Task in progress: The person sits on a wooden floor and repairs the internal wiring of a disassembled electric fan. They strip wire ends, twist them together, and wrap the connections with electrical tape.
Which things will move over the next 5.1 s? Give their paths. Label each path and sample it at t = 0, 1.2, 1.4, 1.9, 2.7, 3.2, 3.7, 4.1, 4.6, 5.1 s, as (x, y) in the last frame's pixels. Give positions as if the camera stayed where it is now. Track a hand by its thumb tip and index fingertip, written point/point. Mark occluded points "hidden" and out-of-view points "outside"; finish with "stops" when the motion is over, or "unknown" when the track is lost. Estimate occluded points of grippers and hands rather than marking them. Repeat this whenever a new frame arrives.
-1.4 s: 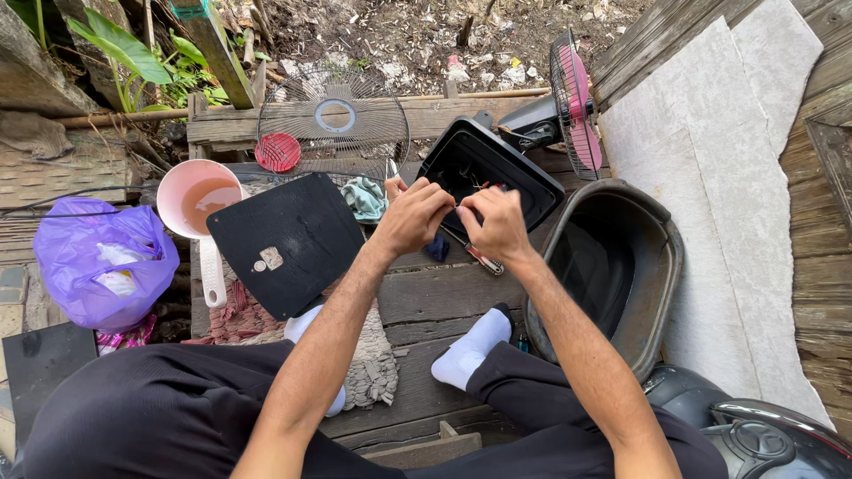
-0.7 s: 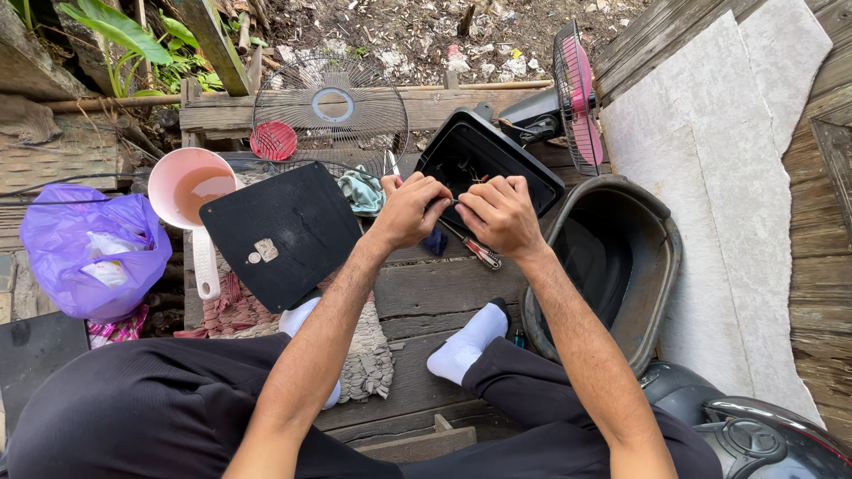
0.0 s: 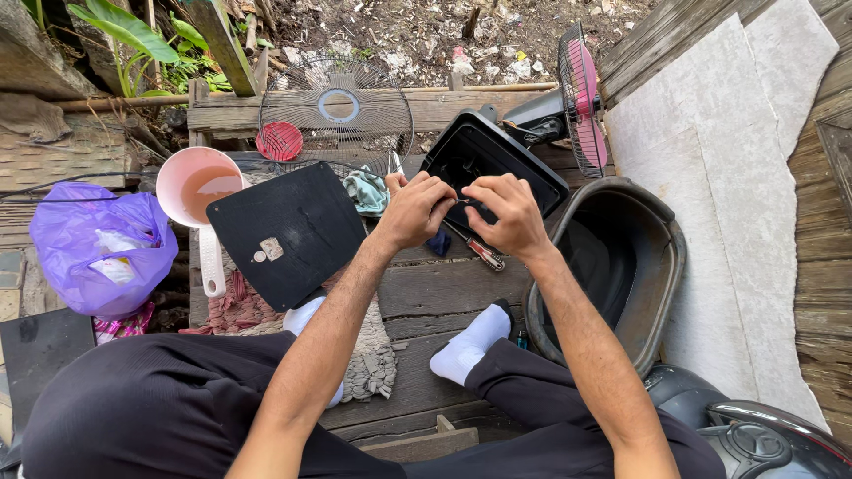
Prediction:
right hand: (471, 210)/(469, 195) (474, 210)/(474, 197) (472, 205)/(477, 205) (485, 191)/(483, 185) (488, 193)/(480, 193) (470, 206)/(476, 208) (490, 188)/(483, 204) (472, 203)/(478, 202) (480, 196)/(473, 201) (462, 202)/(447, 205)

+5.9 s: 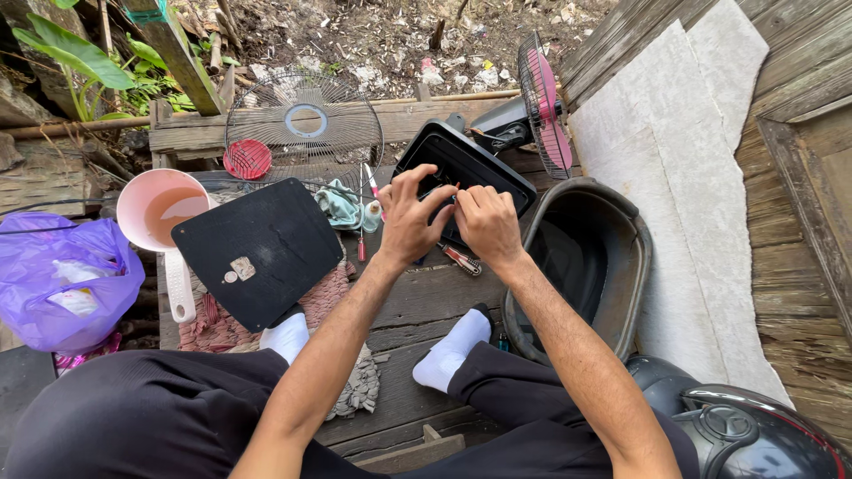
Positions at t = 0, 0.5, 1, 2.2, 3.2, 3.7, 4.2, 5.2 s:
black power cord with stripped ends: (454, 198) (473, 215) (473, 216) (474, 219) (476, 222) (471, 229) stops
left hand: (450, 212)/(452, 192) (467, 221)/(467, 218) (468, 227)/(466, 224) (471, 224)/(467, 222) (469, 225)/(469, 224) (466, 236)/(467, 231) (469, 229)/(467, 228) (466, 227)/(467, 229)
right hand: (457, 203)/(461, 200) (479, 213)/(476, 225) (484, 229)/(477, 211) (484, 220)/(484, 214) (479, 218)/(479, 229) (472, 234)/(481, 225) (476, 231)/(478, 236) (473, 232)/(486, 229)

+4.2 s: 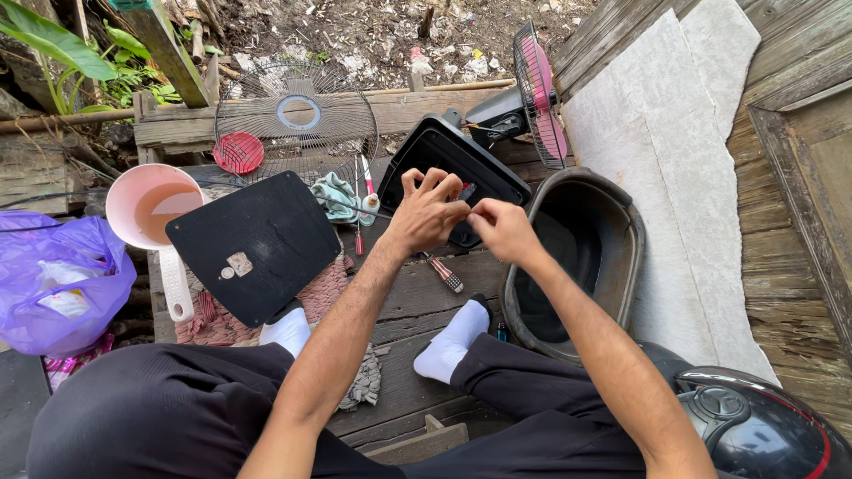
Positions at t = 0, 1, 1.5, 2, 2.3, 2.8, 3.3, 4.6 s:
right hand: (471, 219)/(473, 224) (469, 221)/(481, 217) (484, 205)/(473, 229) (482, 222)/(490, 223) (486, 221)/(495, 217) (484, 213)/(494, 220) (485, 222)/(496, 232) (476, 226)/(489, 229)

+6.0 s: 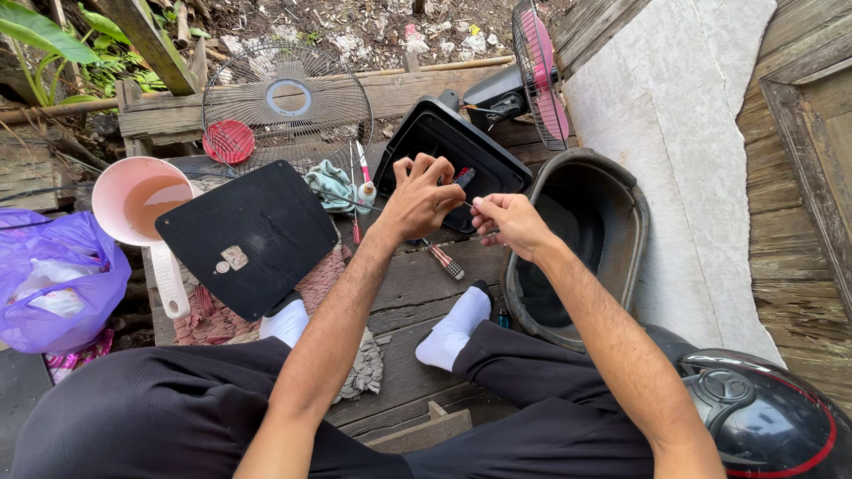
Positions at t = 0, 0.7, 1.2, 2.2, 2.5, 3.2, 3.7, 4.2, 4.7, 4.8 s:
black power cord with stripped ends: (469, 205) (467, 205) (471, 201) (464, 205) (463, 196) (424, 164) (424, 136) (426, 129) stops
thin internal fan wire: hidden hidden hidden hidden hidden (445, 178) (437, 139) (435, 131) stops
left hand: (460, 205)/(457, 203) (462, 209)/(457, 203) (463, 203)/(460, 202) (462, 210)/(459, 204) (458, 199)/(457, 193) (420, 171)/(422, 161) (419, 135)/(422, 132) (424, 129)/(426, 125) (424, 122)/(423, 129) (423, 124)/(422, 133)
right hand: (477, 200)/(476, 216) (490, 183)/(492, 188) (478, 206)/(479, 214) (468, 214)/(478, 213) (471, 206)/(471, 187) (443, 164)/(438, 154) (442, 136)/(435, 127) (441, 126)/(438, 124) (438, 127)/(433, 123) (433, 129)/(432, 123)

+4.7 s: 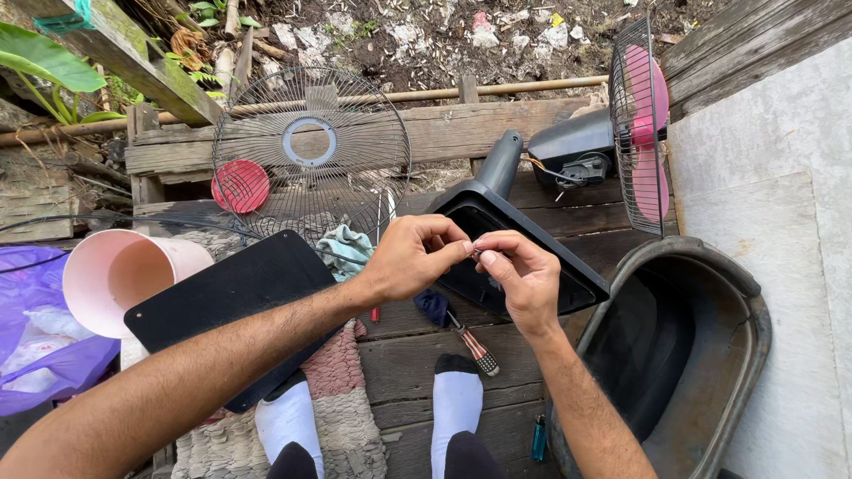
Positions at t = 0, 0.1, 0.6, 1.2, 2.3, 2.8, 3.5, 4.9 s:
black power cord with stripped ends: (471, 250) (469, 253) (464, 262) (450, 279) (470, 274) (468, 269) (467, 263) (471, 279)
thin internal fan wire: (478, 253) (475, 253) (470, 261) (472, 274) (475, 275) (475, 268) (472, 263) (476, 273)
left hand: (467, 249)/(466, 250) (467, 251)/(463, 255) (466, 257)/(461, 266) (472, 259)/(462, 274) (470, 273)/(466, 265) (464, 266)/(464, 275) (463, 257)/(467, 268) (467, 285)/(463, 285)
right hand: (487, 255)/(480, 246) (480, 257)/(480, 247) (476, 268)/(473, 259) (475, 271)/(480, 266) (479, 273)/(478, 270) (476, 276)/(475, 267) (473, 270)/(475, 262) (476, 272)/(482, 274)

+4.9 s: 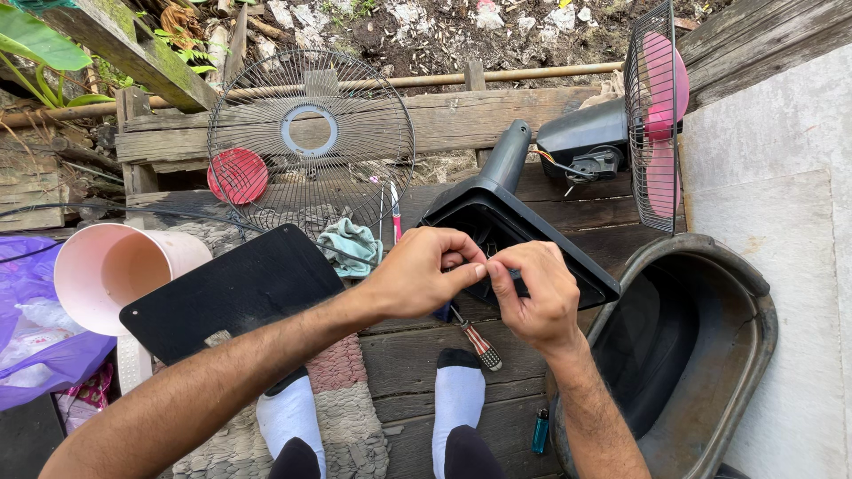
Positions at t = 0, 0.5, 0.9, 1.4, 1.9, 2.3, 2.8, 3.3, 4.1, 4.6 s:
black power cord with stripped ends: (483, 267) (488, 250) (493, 249) (492, 249) (488, 257) (484, 254) (474, 258) (486, 264) (489, 259) (492, 254)
left hand: (479, 273)/(474, 272) (481, 252)/(477, 238) (480, 264)/(498, 250) (483, 264)/(489, 240) (487, 258)/(486, 255) (483, 252)/(482, 259) (473, 275)/(475, 258) (484, 271)/(480, 257) (481, 257)/(481, 240) (486, 253)/(486, 245)
right hand: (488, 260)/(495, 262) (506, 253)/(495, 247) (498, 252)/(497, 245) (496, 254)/(499, 246) (493, 256)/(499, 254) (493, 255)/(498, 251) (496, 258)/(497, 255) (495, 261)/(492, 261) (499, 261)/(497, 255) (497, 256)/(496, 252)

